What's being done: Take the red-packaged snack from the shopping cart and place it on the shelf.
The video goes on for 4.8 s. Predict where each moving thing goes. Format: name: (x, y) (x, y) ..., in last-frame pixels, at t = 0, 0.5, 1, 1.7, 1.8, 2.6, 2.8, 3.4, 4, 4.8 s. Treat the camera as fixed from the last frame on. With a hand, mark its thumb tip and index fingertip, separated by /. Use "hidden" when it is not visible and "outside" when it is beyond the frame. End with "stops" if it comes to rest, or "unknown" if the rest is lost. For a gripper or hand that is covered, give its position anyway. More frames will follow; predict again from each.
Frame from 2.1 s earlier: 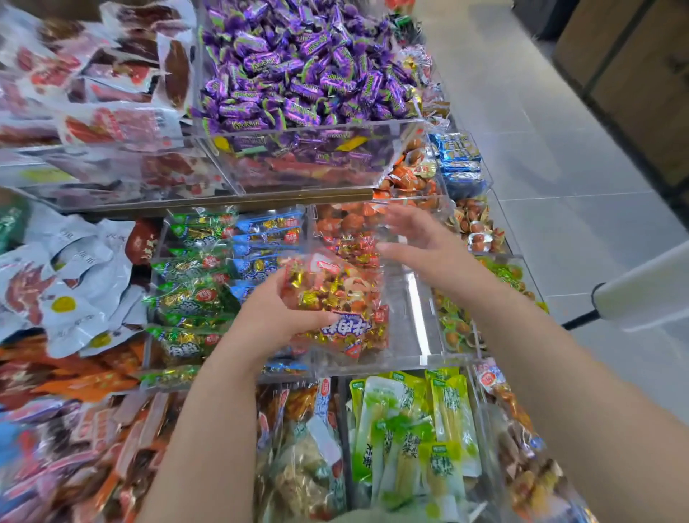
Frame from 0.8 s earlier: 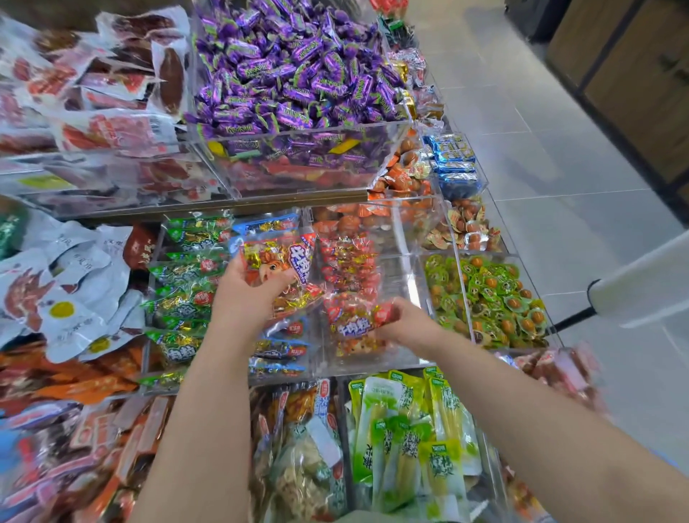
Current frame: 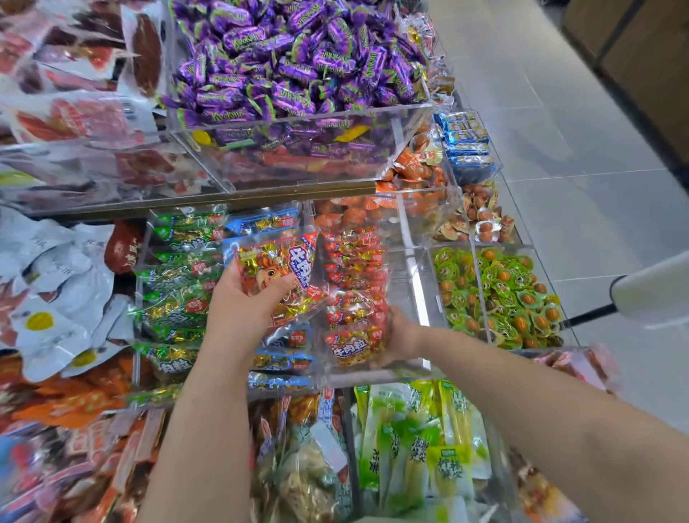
red beef snack packet: (355, 341) (369, 336) stops
red beef snack packet: (278, 275) (277, 278) (342, 290) (392, 344) (390, 338) (424, 339) (403, 360) (378, 349) (375, 348) (368, 350)
left hand: (294, 270)/(265, 251) (290, 274)/(271, 258) (341, 291)/(339, 276) (396, 311)/(387, 280) (408, 296)/(402, 298) (360, 296)/(344, 312) (355, 289)/(348, 304) (375, 353)/(361, 328) (356, 351)/(354, 284) (374, 340)/(359, 279)
right hand: (372, 368)/(382, 308) (376, 257)/(360, 275) (388, 257)/(391, 233) (402, 342)/(395, 300) (404, 319)/(403, 300) (447, 340)/(450, 329) (432, 353)/(426, 348) (390, 353)/(395, 341) (368, 365)/(373, 302) (378, 238)/(363, 256)

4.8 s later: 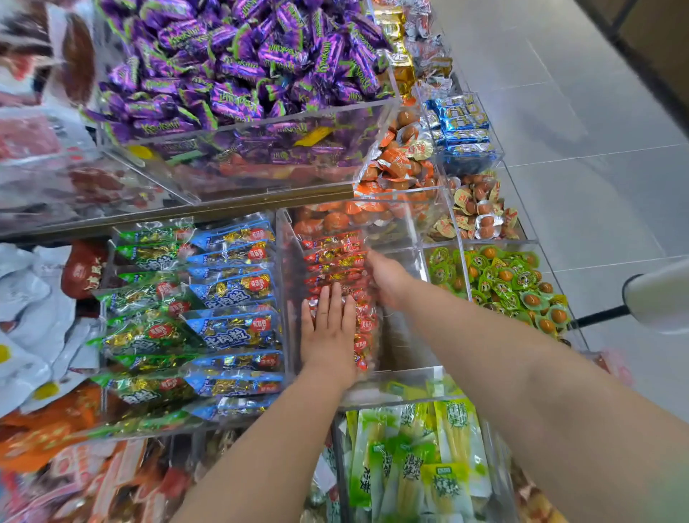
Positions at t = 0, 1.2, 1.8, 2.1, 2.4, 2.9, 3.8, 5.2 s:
left hand: (362, 354)/(343, 289) (444, 481)/(446, 472) outside outside outside outside outside outside
right hand: (363, 243)/(349, 262) (519, 486)/(517, 494) outside outside outside outside outside outside

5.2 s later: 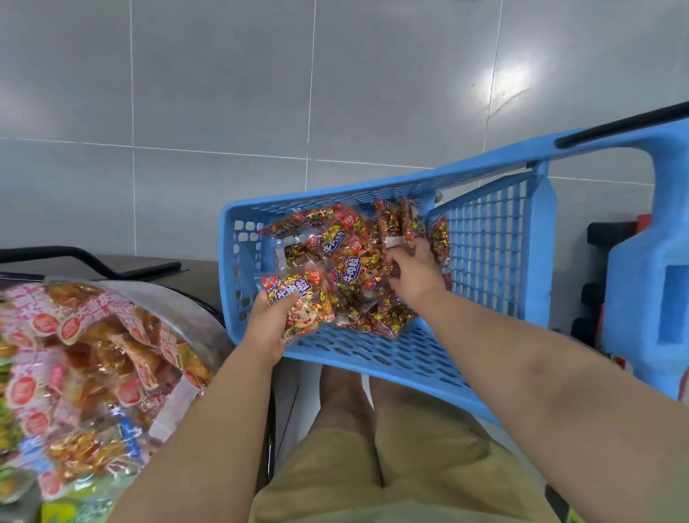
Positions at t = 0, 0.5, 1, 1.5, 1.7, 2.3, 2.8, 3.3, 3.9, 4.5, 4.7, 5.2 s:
red beef snack packet: (299, 302) (299, 302) (312, 304) (315, 300) (309, 299) (277, 289) (13, 522) outside outside outside outside outside
red beef snack packet: (355, 272) (358, 279) (347, 294) (324, 296) (317, 294) (284, 278) (36, 476) outside outside outside outside outside
red beef snack packet: (409, 224) (409, 224) (409, 224) (409, 221) (411, 223) (382, 237) outside outside outside outside outside outside
left hand: (297, 293)/(290, 284) (294, 287)/(288, 286) (348, 279)/(344, 265) (327, 293)/(313, 273) (319, 291)/(305, 273) (291, 279)/(272, 259) (13, 520)/outside outside outside outside outside outside
right hand: (394, 273)/(390, 257) (390, 268)/(391, 272) (359, 261)/(363, 260) (403, 240)/(418, 227) (414, 236)/(415, 228) (420, 205)/(390, 206) (112, 454)/(110, 397) outside outside outside outside outside

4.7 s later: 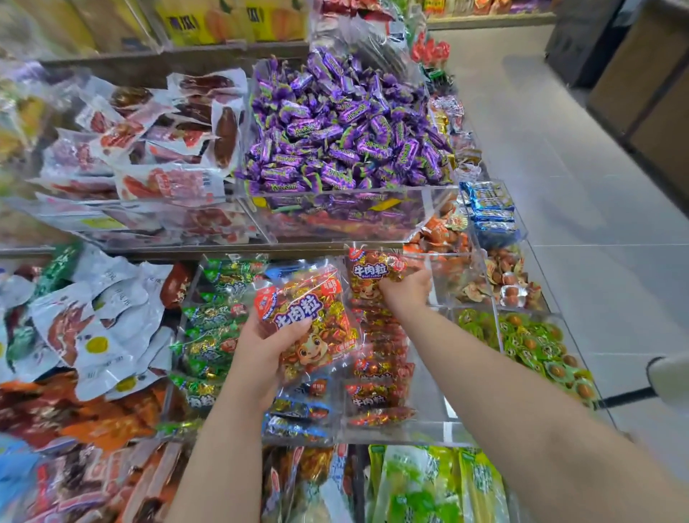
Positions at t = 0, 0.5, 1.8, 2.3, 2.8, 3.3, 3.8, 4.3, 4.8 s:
red beef snack packet: (306, 325) (377, 326) (371, 309) (369, 310) (432, 316) (431, 319) (432, 311) (430, 308) (432, 305)
red beef snack packet: (310, 319) (387, 320) (425, 304) (430, 295) (431, 294) (433, 293) (433, 293) hidden hidden
left hand: (313, 327)/(296, 299) (399, 317)/(369, 299) (369, 300)/(365, 294) (367, 295)/(360, 283) (408, 313)/(386, 296) (381, 288)/(383, 247) stops
right hand: (381, 281)/(410, 271) (401, 330)/(412, 313) (417, 311)/(438, 286) (412, 299)/(425, 306) (435, 328)/(451, 294) (441, 330)/(446, 312) (435, 319)/(461, 307) (437, 323)/(454, 303) (424, 308)/(433, 319)

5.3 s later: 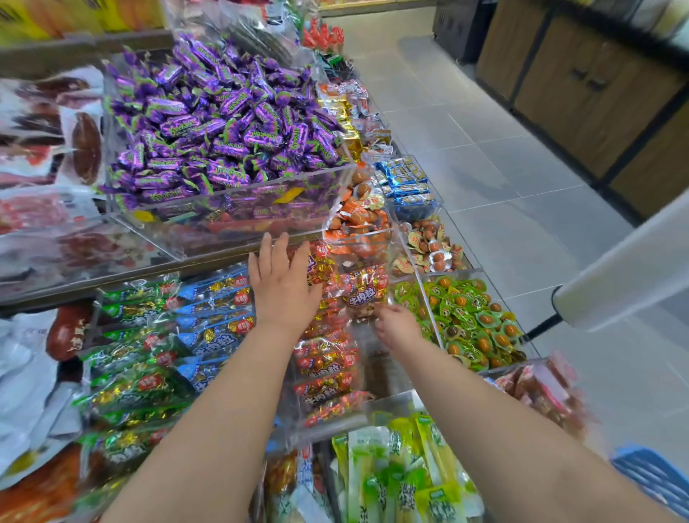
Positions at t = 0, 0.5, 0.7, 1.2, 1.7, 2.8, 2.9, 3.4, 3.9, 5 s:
red beef snack packet: hidden hidden hidden hidden hidden (659, 516) (659, 516) (659, 516) (659, 516) (637, 522)
left hand: (318, 282)/(301, 244) (399, 454)/(404, 434) outside outside outside outside outside outside outside outside
right hand: (377, 313)/(376, 309) (454, 448)/(455, 452) outside outside outside outside outside outside outside outside

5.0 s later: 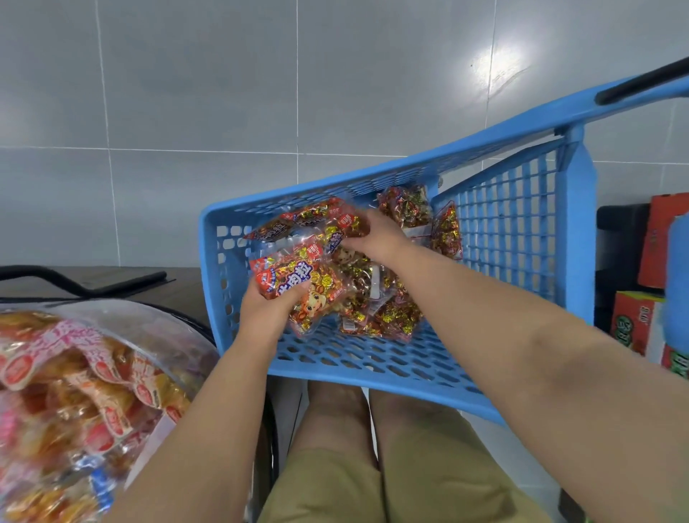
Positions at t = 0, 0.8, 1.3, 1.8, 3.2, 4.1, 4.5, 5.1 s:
red beef snack packet: (295, 287) (146, 460) outside outside outside outside outside outside
red beef snack packet: (301, 280) (157, 429) outside outside outside outside outside outside
red beef snack packet: (312, 221) (270, 297) outside outside outside outside outside hidden
left hand: (308, 284)/(286, 269) (155, 461)/(103, 451) outside outside outside outside outside outside
right hand: (340, 240)/(354, 214) (254, 313)/(256, 298) outside outside outside outside outside outside

